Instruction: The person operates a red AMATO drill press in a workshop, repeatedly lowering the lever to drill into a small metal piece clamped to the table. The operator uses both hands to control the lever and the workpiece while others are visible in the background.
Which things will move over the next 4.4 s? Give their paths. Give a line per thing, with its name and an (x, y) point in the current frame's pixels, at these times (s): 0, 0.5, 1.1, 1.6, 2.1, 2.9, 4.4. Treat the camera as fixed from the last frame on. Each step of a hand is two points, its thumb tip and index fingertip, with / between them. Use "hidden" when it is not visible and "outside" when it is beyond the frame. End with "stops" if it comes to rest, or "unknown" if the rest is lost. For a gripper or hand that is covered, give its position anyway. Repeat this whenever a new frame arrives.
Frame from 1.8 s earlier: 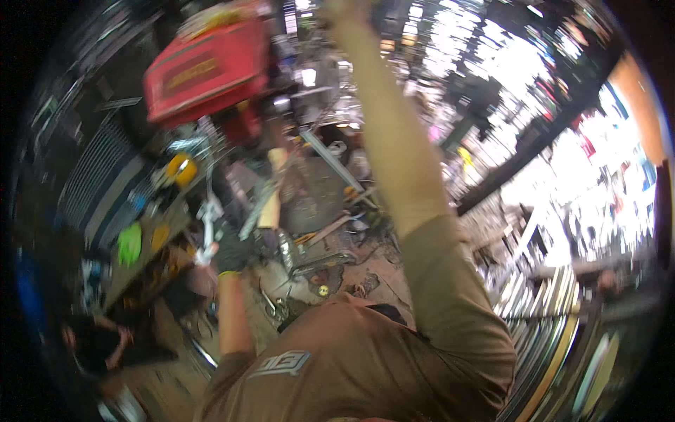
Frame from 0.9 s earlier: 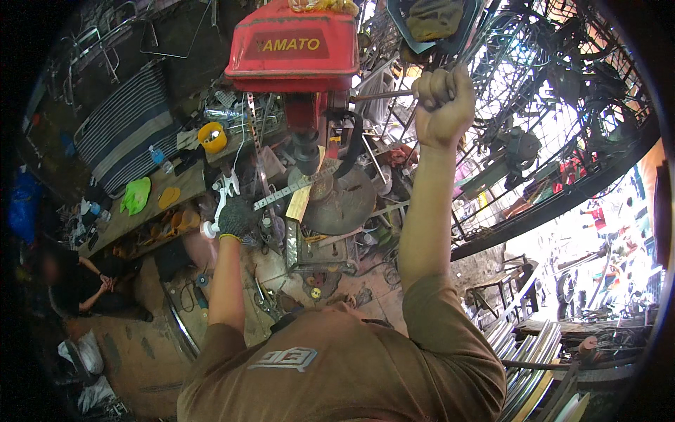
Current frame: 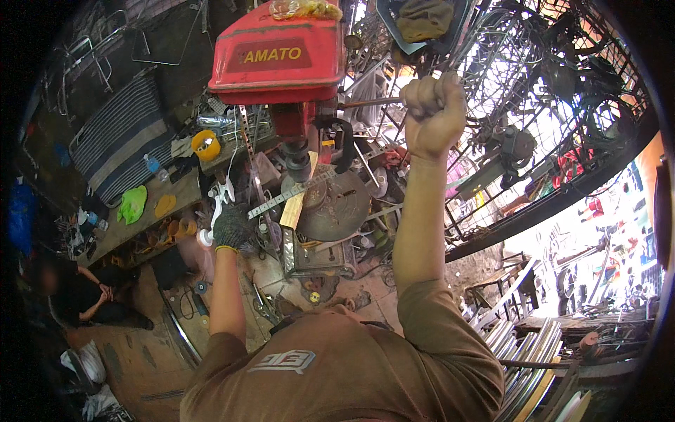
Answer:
perforated metal strip: (295, 191) (297, 190) (293, 193) (293, 193) (315, 182) (301, 191) (309, 191)
drill press feed lever: (378, 102) (379, 102) (375, 101) (377, 103) (377, 83) (373, 114) (414, 73)
left hand: (254, 217)/(247, 210) (256, 216)/(248, 209) (259, 221)/(249, 217) (257, 217)/(247, 213) (253, 215)/(245, 208) (261, 220)/(254, 217) (263, 224)/(266, 211)
right hand: (458, 76)/(439, 104) (453, 68)/(441, 95) (455, 68)/(439, 95) (455, 67)/(444, 96) (445, 31)/(437, 51) (469, 109)/(451, 138) (461, 32)/(455, 61)

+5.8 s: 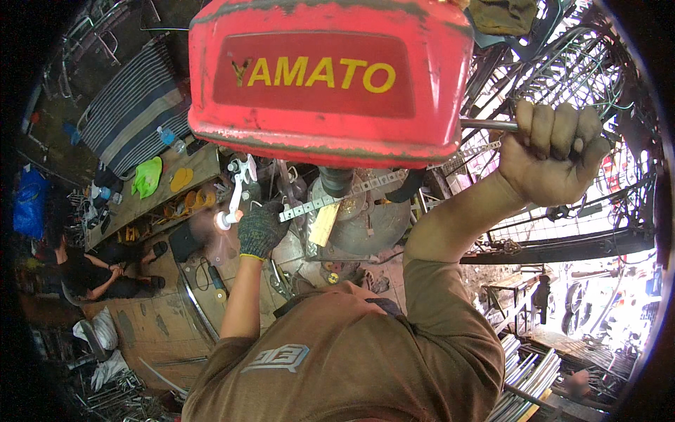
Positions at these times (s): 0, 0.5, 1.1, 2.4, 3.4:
perforated metal strip: (348, 193) (342, 197) (341, 196) (361, 186) (366, 184)
drill press feed lever: (488, 124) (490, 131) (488, 133) (472, 128) (466, 132)
right hand: (605, 143)/(581, 155) (604, 155)/(582, 165) (608, 168)/(582, 172) (595, 151)/(573, 163) (590, 137)/(567, 162)

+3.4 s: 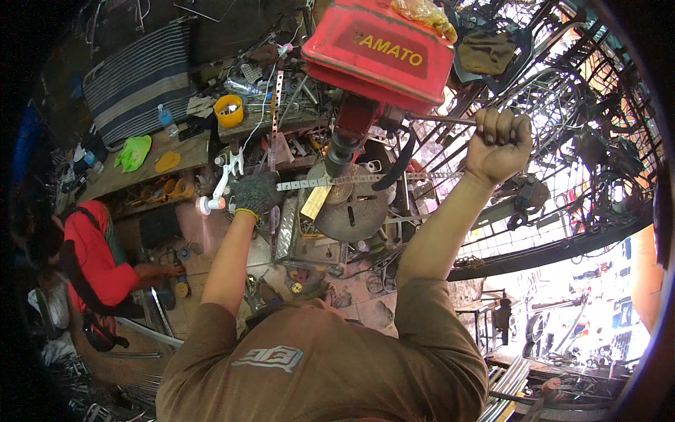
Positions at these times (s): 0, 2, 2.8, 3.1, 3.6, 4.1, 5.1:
right hand: (528, 120)/(514, 140) (529, 127)/(514, 148) (525, 128)/(513, 147) (526, 130)/(514, 149) (525, 131)/(512, 150) stops

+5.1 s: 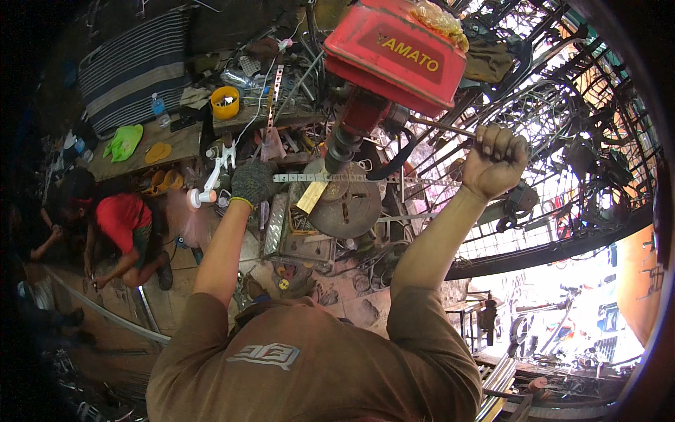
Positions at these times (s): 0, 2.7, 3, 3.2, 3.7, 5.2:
perforated metal strip: (342, 177) (322, 178) (326, 178) (322, 174) (264, 172) (316, 177)
drill press feed lever: (445, 128) hidden (443, 125) (443, 121) hidden (445, 90)
left hand: (284, 183)/(273, 170) (279, 190)/(279, 175) (273, 184)/(270, 175) (270, 182)/(264, 177) (253, 177)/(241, 172) (273, 201)/(261, 199)

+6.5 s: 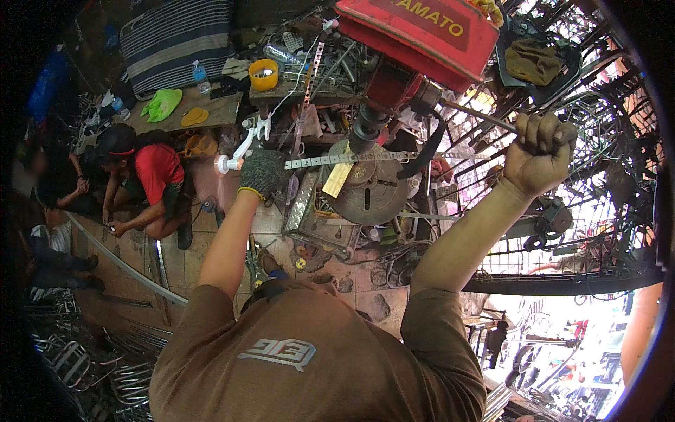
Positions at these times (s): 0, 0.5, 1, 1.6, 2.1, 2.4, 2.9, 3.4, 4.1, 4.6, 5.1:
perforated metal strip: (356, 158) (353, 158) (346, 159) (348, 159) (349, 159) (347, 159) (321, 164) (329, 159) (321, 159) (349, 156) (346, 159)
drill press feed lever: (481, 116) (480, 118) (488, 102) (480, 115) (481, 115) (479, 116) (503, 123) (492, 123) (489, 124) (487, 104) (481, 117)
left hand: (290, 169)/(277, 162) (289, 170)/(279, 161) (288, 172)/(280, 166) (295, 174)/(286, 171) (295, 174)/(288, 172) (296, 174)/(287, 172) (292, 173)/(282, 167) (286, 172)/(274, 163) (283, 169)/(274, 159) (296, 174)/(287, 171) (295, 175)/(287, 173)
right hand: (559, 130)/(559, 140) (558, 136)/(557, 145) (561, 93)/(559, 96) (547, 123)/(545, 133) (546, 130)/(546, 136) (545, 130)/(544, 138) (546, 135)/(539, 149) (542, 137)/(545, 138) (538, 142)/(544, 144) (542, 107)/(538, 99) (548, 124)/(544, 127)

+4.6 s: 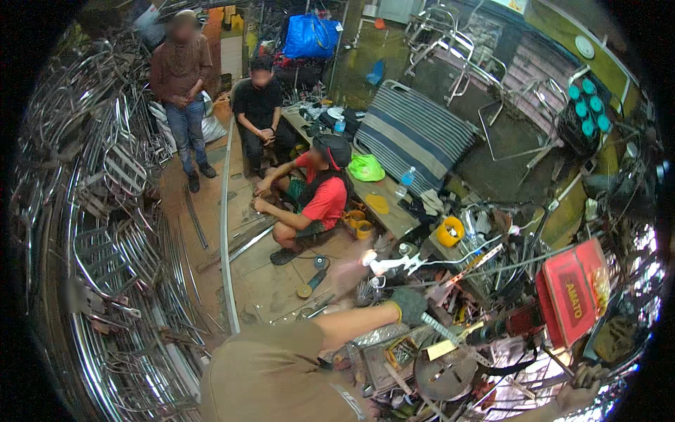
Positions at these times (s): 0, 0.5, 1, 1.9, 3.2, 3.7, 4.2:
drill press feed lever: (560, 363) (551, 369) (550, 375) (562, 366) (580, 353) (568, 362) (563, 360)
right hand: (591, 378)/(592, 371) (584, 389)/(580, 390) (576, 404)/(573, 402) (600, 375)/(595, 370) (610, 340)/(612, 337) (602, 366)/(608, 361) (598, 367)/(603, 363)

